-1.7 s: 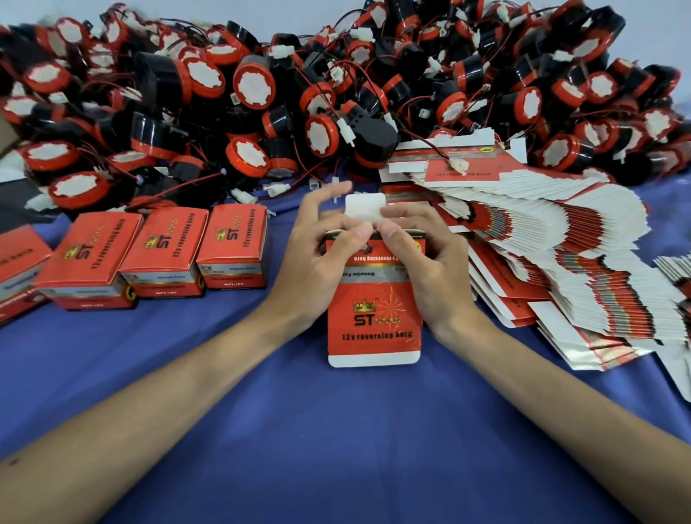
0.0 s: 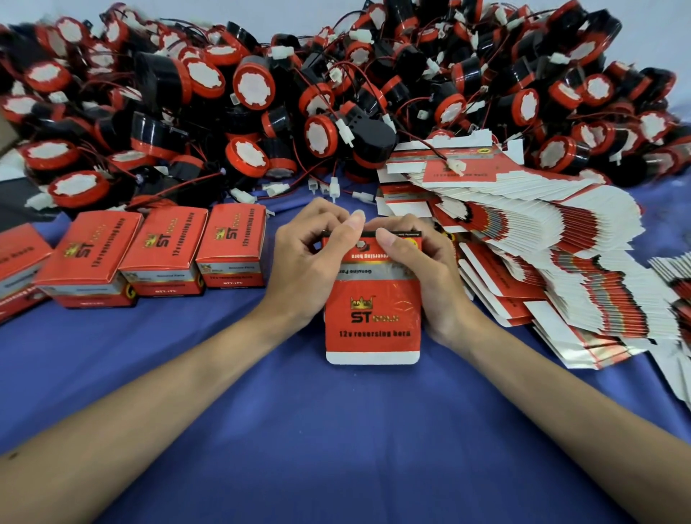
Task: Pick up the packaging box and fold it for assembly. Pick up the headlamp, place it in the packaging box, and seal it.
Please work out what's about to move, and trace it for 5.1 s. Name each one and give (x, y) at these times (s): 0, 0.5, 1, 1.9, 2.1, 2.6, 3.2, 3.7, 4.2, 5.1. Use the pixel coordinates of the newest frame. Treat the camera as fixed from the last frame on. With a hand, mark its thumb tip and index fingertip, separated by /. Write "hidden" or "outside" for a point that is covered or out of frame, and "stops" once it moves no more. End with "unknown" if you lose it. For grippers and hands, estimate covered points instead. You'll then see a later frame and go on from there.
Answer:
red cardboard packaging box: (371, 276) (395, 238) (367, 223) (364, 243) (364, 243) (368, 244) (401, 239) (316, 205) (302, 204) (320, 210)
black and red round headlamp: (373, 140) (373, 140) (373, 140) (373, 140) (373, 140) (373, 140) (373, 140) (366, 130) (388, 175) (414, 301)
left hand: (356, 216)/(356, 253) (392, 259)/(365, 178) (360, 204)/(349, 185) (345, 245)/(358, 216) (345, 241)/(359, 218) (345, 238)/(358, 216) (415, 278)/(388, 204) (316, 227)/(296, 178) (297, 227)/(270, 176) (395, 283)/(398, 217)

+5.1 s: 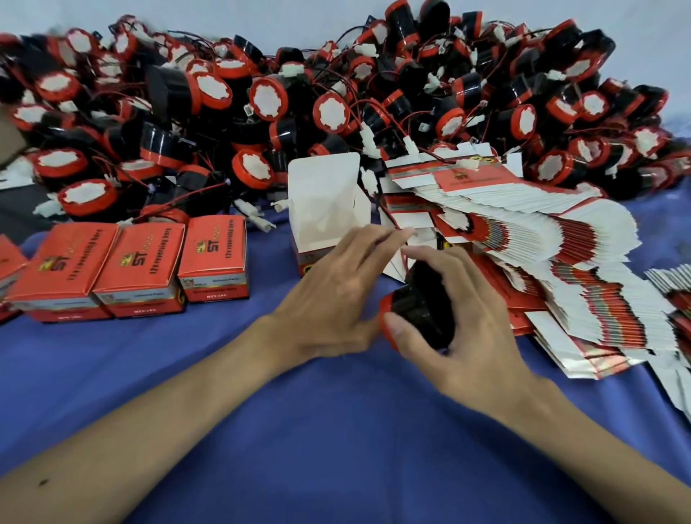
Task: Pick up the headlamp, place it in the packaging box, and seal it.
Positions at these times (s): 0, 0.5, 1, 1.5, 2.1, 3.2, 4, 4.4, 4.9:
red cardboard packaging box: (327, 225) (327, 225) (327, 225) (327, 225) (327, 225) (327, 225) (338, 241) (340, 251) (344, 249)
black and red round headlamp: (419, 311) (414, 281) (400, 308) (382, 272) (371, 258) (390, 281) (333, 196) (339, 218) (341, 231)
left hand: (398, 293)/(402, 228) (427, 349)/(422, 239) (413, 352)/(407, 258) (397, 300)/(376, 224) (406, 268)/(369, 247) (414, 273)/(403, 251) (311, 227)/(300, 207) (315, 233)/(300, 216) (325, 226)/(307, 214)
right hand: (388, 308)/(403, 247) (387, 314)/(408, 228) (403, 356)/(421, 225) (392, 305)/(399, 233) (369, 311)/(419, 229) (380, 313)/(390, 239) (359, 217)/(321, 163) (370, 225)/(313, 201) (356, 230)/(328, 199)

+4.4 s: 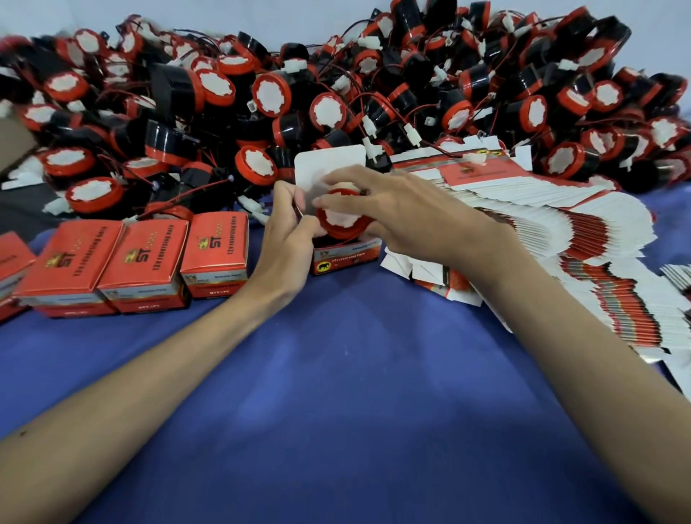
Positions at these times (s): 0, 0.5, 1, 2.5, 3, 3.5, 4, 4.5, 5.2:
red cardboard packaging box: (343, 246) (348, 245) (348, 240) (347, 227) (347, 233) (351, 241) (356, 245) (357, 246) (361, 247)
black and red round headlamp: (343, 213) (345, 227) (343, 229) (346, 224) hidden hidden hidden hidden hidden
left hand: (318, 229)/(303, 211) (329, 222)/(310, 210) (346, 229)/(317, 208) (339, 231)/(327, 198) (340, 233)/(347, 212) (363, 238)/(360, 215) (353, 239)/(358, 217) (360, 248)/(366, 220) (352, 247)/(363, 219)
right hand: (375, 220)/(317, 196) (360, 225)/(332, 194) (374, 227)/(376, 222) (372, 250)/(379, 200) (376, 235)/(406, 172) (372, 238)/(373, 203) (373, 242)/(376, 222) (389, 250)/(380, 222) (380, 249)/(381, 227)

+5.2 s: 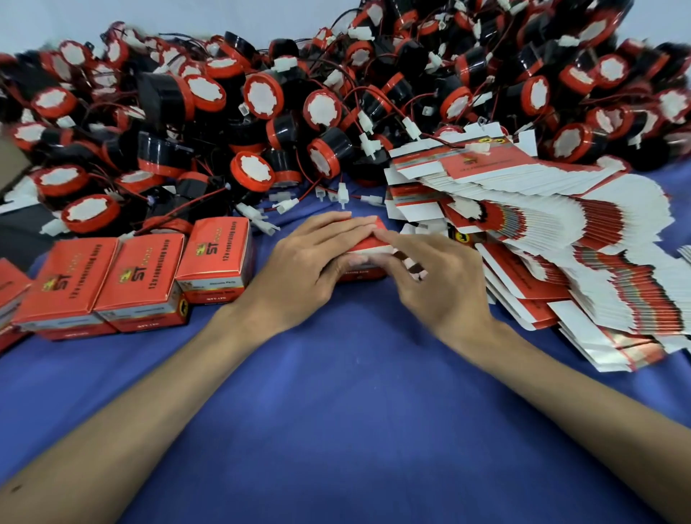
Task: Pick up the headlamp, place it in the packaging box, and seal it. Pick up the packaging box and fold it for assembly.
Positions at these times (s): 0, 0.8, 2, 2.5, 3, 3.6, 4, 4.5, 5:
red cardboard packaging box: (365, 251) (355, 257) (213, 263) stops
red cardboard packaging box: hidden hidden (397, 223) (369, 207) (475, 374) (449, 255) (366, 209) (359, 242) (358, 250)
left hand: (355, 251)/(365, 221) (358, 259)/(367, 237) (346, 225)/(364, 212) (298, 208)/(316, 219) (342, 206)/(353, 252) (368, 241)/(367, 242) (285, 209)/(309, 198) (292, 202)/(330, 217) (285, 204)/(328, 223)
right hand: (385, 251)/(384, 228) (369, 261)/(375, 258) (372, 267)/(391, 274) (456, 215)/(416, 210) (465, 216)/(372, 247) (411, 227)/(399, 223) (430, 211)/(384, 213) (415, 212)/(373, 229) (398, 254)/(377, 249)

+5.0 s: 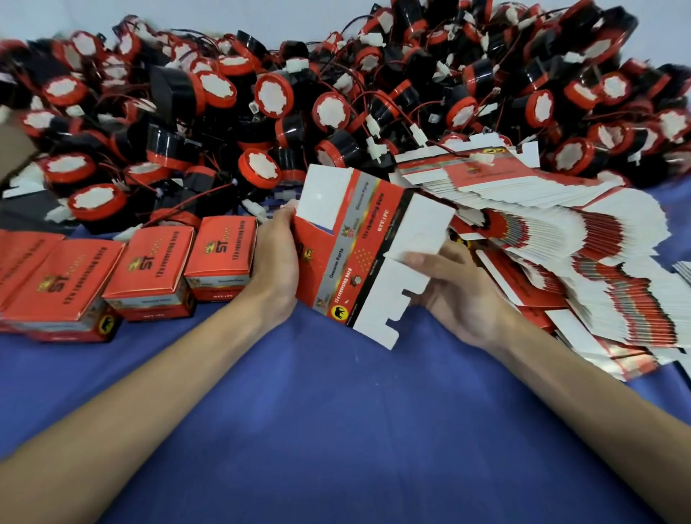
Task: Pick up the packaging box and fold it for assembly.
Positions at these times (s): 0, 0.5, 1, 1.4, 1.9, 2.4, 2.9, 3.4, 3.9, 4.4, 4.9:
red cardboard packaging box: (362, 248) (366, 249) (385, 247) (397, 266) (362, 213) (382, 235) (361, 246) (360, 242) (359, 245) (358, 278) (366, 271)
left hand: (292, 201)/(333, 222) (297, 188)/(309, 208) (371, 312)/(400, 199) (397, 315)/(418, 179) (345, 179)/(393, 185) (381, 192)/(365, 155) (364, 214)/(370, 209) (352, 212)/(345, 181) (352, 216)/(323, 178) (336, 201)/(358, 215) (352, 219)/(368, 237)
right hand: (402, 254)/(382, 248) (390, 262)/(379, 257) (408, 266)/(404, 205) (428, 262)/(422, 242) (403, 223)/(361, 192) (387, 211)/(402, 184) (376, 220)/(383, 233) (373, 226)/(391, 212) (372, 226)/(409, 180) (399, 216)/(370, 231) (399, 204)/(367, 206)

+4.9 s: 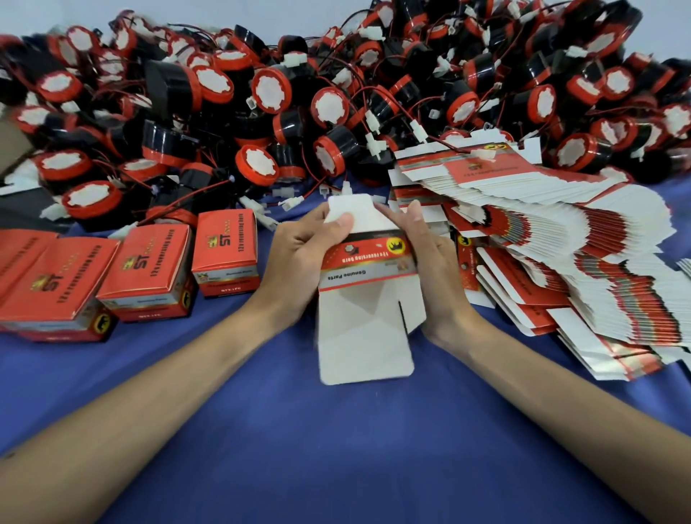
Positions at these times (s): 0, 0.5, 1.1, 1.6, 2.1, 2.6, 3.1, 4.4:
red cardboard packaging box: (365, 270) (361, 267) (368, 259) (367, 256) (365, 259) (364, 270) (365, 270) (356, 210)
left hand: (350, 217)/(366, 235) (347, 217)/(337, 221) (371, 236)/(368, 210) (359, 230)/(368, 228) (366, 227)/(362, 236) (351, 226)/(350, 257) (344, 215)/(355, 255) (407, 251)/(325, 160)
right hand: (398, 202)/(365, 204) (371, 233)/(367, 249) (384, 220)/(377, 199) (383, 224)/(372, 222) (377, 222)/(374, 242) (373, 232)/(385, 262) (378, 233)/(401, 265) (396, 210)/(382, 229)

